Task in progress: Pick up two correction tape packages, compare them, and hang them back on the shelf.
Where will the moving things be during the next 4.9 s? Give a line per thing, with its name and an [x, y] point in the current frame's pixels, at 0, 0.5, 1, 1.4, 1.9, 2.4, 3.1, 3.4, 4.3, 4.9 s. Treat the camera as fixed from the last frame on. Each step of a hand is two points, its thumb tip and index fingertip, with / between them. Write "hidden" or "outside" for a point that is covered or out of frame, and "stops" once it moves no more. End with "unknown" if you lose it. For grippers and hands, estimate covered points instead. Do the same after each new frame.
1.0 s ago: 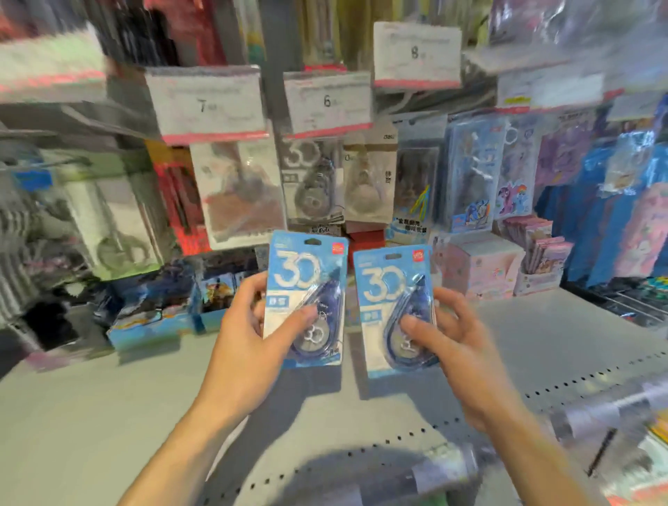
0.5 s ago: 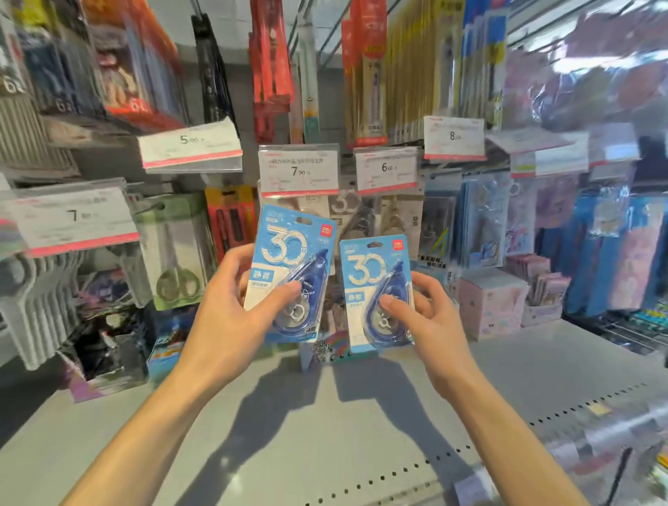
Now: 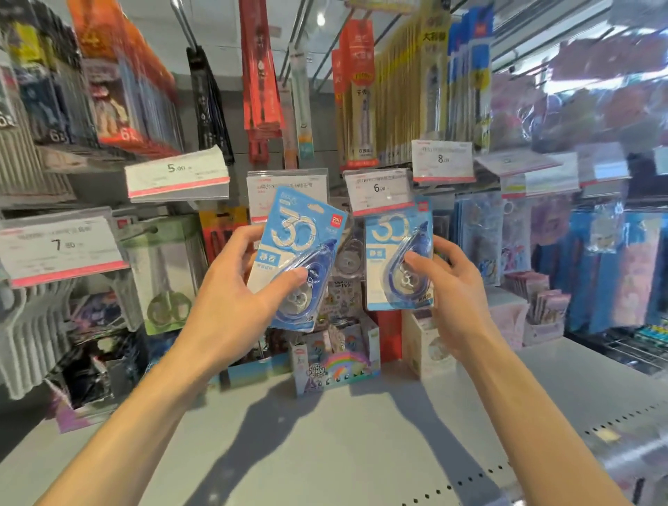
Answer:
blue correction tape package: [296, 259] [320, 228] [309, 226] [300, 234] [342, 279] [401, 269] [374, 242] [369, 246] [356, 242] [356, 243]
blue correction tape package: [399, 258] [417, 250] [373, 246] [357, 245] [352, 213] hidden hidden hidden hidden hidden
white and peach correction tape package: [281, 247] [281, 247] [281, 247] [281, 247] [281, 247] [281, 247] [281, 247] [281, 247] [288, 259] [285, 256]
left hand: [305, 272]/[287, 233] [333, 236]/[313, 200] [326, 235]/[310, 197] [312, 247]/[291, 216] [350, 291]/[335, 266] [376, 239]/[363, 208] [366, 216]/[363, 192] [369, 219]/[365, 192] [292, 267]/[250, 231] [303, 260]/[247, 227]
right hand: [405, 260]/[414, 242] [423, 257]/[431, 236] [379, 240]/[386, 220] [365, 243]/[380, 232] [360, 298]/[360, 285] [418, 284]/[423, 269] [392, 247]/[394, 229] [386, 248]/[390, 231] [350, 251]/[361, 233] [354, 243]/[359, 238]

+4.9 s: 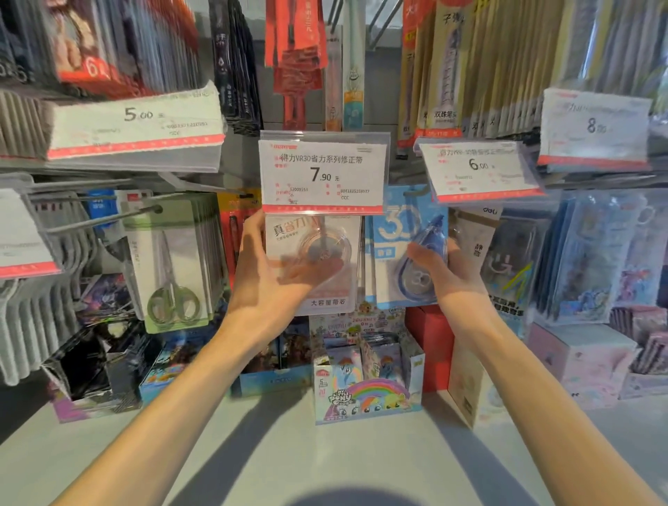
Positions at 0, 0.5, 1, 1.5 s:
white and peach correction tape package: [313, 259] [319, 260] [327, 261] [321, 261]
beige 40m correction tape package: [473, 242] [472, 254] [465, 251] [483, 260]
right hand: [410, 250]/[416, 241] [458, 261]/[467, 250] [446, 257]/[464, 242] [481, 263]/[482, 250]

